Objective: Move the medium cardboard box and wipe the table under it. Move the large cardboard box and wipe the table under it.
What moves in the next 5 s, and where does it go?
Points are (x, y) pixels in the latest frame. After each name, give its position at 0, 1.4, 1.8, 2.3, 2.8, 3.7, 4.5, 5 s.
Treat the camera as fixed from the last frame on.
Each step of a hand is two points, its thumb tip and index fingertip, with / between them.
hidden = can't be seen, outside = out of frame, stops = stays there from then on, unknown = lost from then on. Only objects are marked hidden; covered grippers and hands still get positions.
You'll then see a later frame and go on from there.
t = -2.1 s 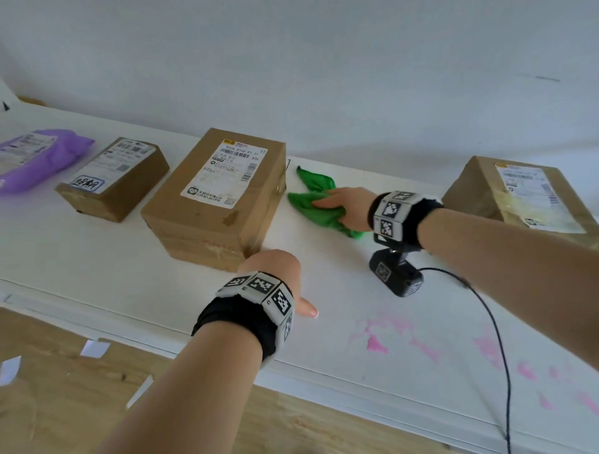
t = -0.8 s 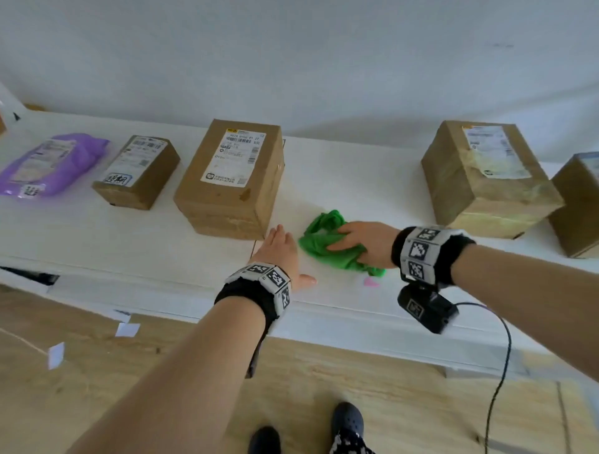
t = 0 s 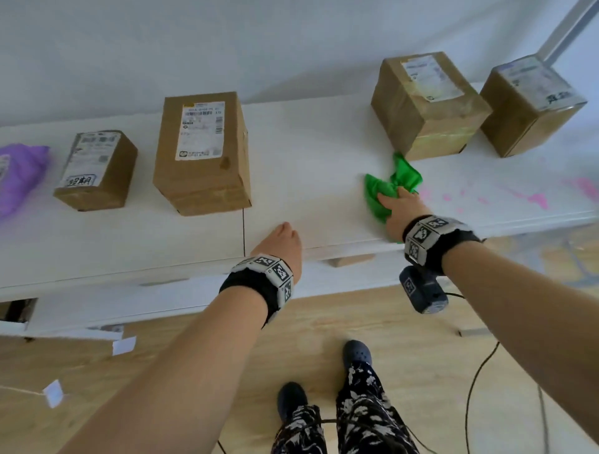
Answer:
green cloth: (391, 187) (332, 194) (354, 132) (352, 119) (295, 123) (330, 184) (380, 216) (478, 176)
left hand: (289, 252)/(290, 229) (291, 239)/(291, 245) (333, 211)/(311, 199) (335, 198)/(299, 189) (332, 206)/(287, 170) (328, 225)/(294, 172) (364, 252)/(348, 203) (411, 205)/(385, 170)
right hand: (391, 217)/(374, 191) (342, 217)/(319, 201) (354, 154)/(339, 137) (346, 138)/(341, 124) (297, 131)/(282, 124) (342, 208)/(316, 192) (389, 241)/(362, 219) (459, 203)/(445, 183)

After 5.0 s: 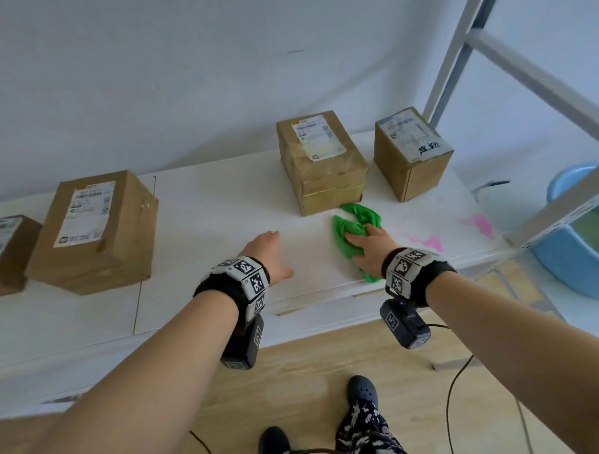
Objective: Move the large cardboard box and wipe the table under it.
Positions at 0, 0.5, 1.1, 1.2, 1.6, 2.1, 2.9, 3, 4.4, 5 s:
green cloth: (354, 232) (362, 231) (362, 231) (362, 231) (362, 231) (355, 229) (353, 191) (349, 175) (321, 188) (340, 247)
cardboard box with yellowish tape: (321, 161) (323, 157) (242, 194) (233, 201) (228, 211) stops
left hand: (296, 265)/(275, 230) (329, 196)/(307, 184) (236, 234)/(222, 218) (225, 243)/(211, 227) (221, 252)/(182, 221) (322, 232)/(327, 209) (335, 263)/(306, 241) (332, 262)/(308, 239) (325, 243)/(297, 217) (312, 269)/(306, 266)
right hand: (352, 254)/(344, 233) (350, 182)/(359, 162) (266, 225)/(270, 201) (256, 237)/(261, 210) (262, 256)/(276, 215) (362, 251)/(344, 230) (359, 202)/(340, 192) (349, 190)/(334, 180) (335, 194)/(314, 189) (364, 262)/(333, 251)

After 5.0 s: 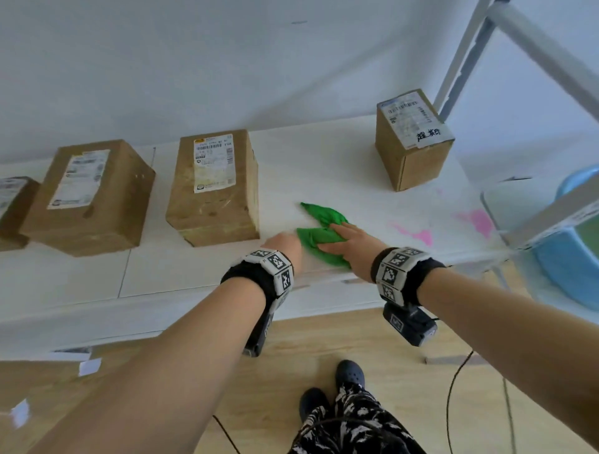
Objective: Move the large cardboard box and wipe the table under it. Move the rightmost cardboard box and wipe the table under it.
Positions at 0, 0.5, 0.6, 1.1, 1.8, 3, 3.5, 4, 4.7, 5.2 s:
green cloth: (322, 234) (354, 238) (379, 226) (400, 232) (400, 232) (458, 172) (487, 196) (481, 216) (483, 218) (474, 204)
small upright cardboard box with handwritten label: (413, 139) (413, 139) (413, 139) (412, 138) (337, 159) (320, 174) stops
left hand: (292, 254)/(288, 250) (316, 245)/(312, 235) (327, 236)/(322, 228) (403, 167)/(390, 164) (333, 185)/(334, 170) (378, 241)/(375, 218) (389, 239)/(384, 228) (385, 237)/(384, 223) stops
right hand: (347, 251)/(317, 237) (380, 261)/(347, 244) (404, 249)/(371, 230) (440, 152)/(470, 114) (368, 182)/(362, 149) (448, 190)/(450, 175) (476, 230)/(464, 201) (471, 243)/(466, 217) (468, 247)/(469, 216) (462, 229)/(454, 209)

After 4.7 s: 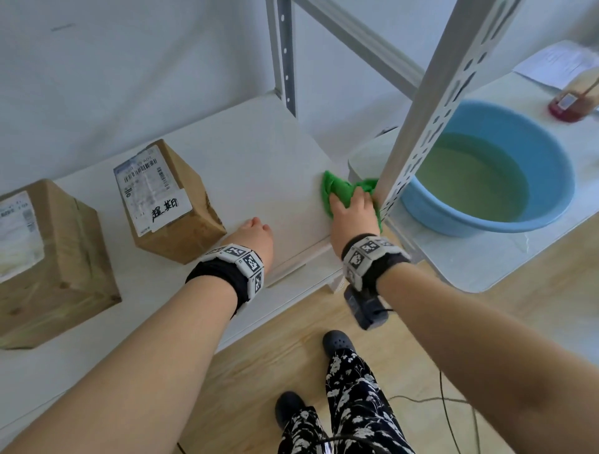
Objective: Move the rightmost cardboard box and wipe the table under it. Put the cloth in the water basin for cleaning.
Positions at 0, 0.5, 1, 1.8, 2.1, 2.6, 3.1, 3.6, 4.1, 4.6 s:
green cloth: (343, 191) (333, 179) (291, 154) (216, 156) (243, 117) (236, 114) (285, 126) (254, 235) (265, 246) (342, 209)
small upright cardboard box with handwritten label: (167, 201) (167, 201) (167, 201) (169, 181) (166, 178) (165, 177) (166, 176) (169, 169) (176, 185) (176, 185)
left hand: (256, 245)/(260, 228) (257, 243)/(260, 229) (249, 184)/(242, 159) (196, 184)/(190, 163) (197, 173)/(182, 152) (192, 167)/(181, 143) (190, 172)/(181, 161) (194, 182)/(192, 172) (200, 255)/(215, 229) (214, 314)/(209, 295)
right hand: (341, 223)/(334, 192) (332, 206)/(322, 187) (285, 181)/(278, 164) (228, 167)/(213, 160) (240, 140)/(238, 125) (238, 123)/(231, 114) (280, 148)/(281, 135) (281, 252)/(248, 241) (279, 276)/(252, 248) (349, 245)/(332, 212)

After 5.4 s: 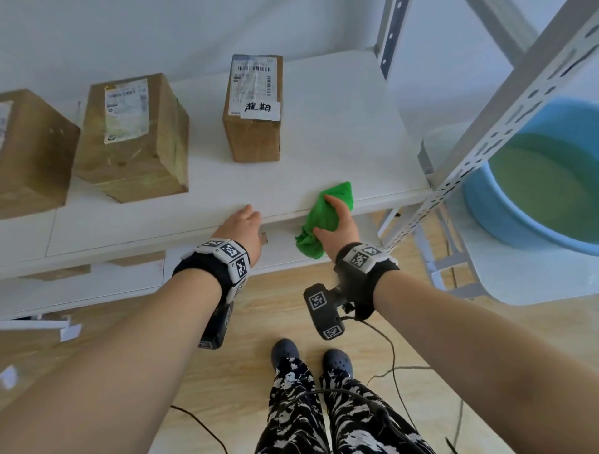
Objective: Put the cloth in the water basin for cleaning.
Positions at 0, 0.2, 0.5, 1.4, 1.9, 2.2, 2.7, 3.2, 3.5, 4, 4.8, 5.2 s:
green cloth: (324, 218) (340, 215) (287, 229) (185, 215) (90, 230) (22, 241) outside outside outside outside outside outside
left hand: (254, 230)/(256, 208) (254, 236)/(256, 212) (223, 249)/(232, 217) (100, 275)/(112, 250) (8, 288)/(10, 256) outside outside outside outside outside outside outside
right hand: (316, 230)/(324, 195) (330, 226)/(342, 193) (279, 241)/(285, 204) (187, 246)/(164, 219) (98, 264)/(78, 245) (28, 271)/(3, 253) outside outside outside outside outside outside

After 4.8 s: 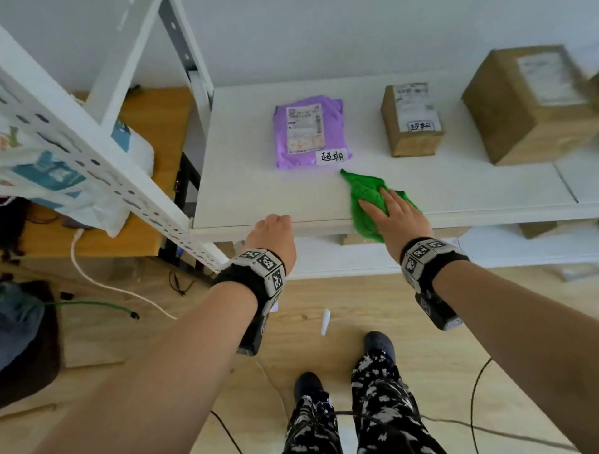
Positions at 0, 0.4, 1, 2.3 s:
green cloth: (372, 201) (415, 195) outside outside
left hand: (286, 234)/(286, 218) (367, 215)/(364, 199) (557, 200)/(544, 189) outside
right hand: (381, 227)/(361, 193) (431, 220)/(410, 184) outside outside

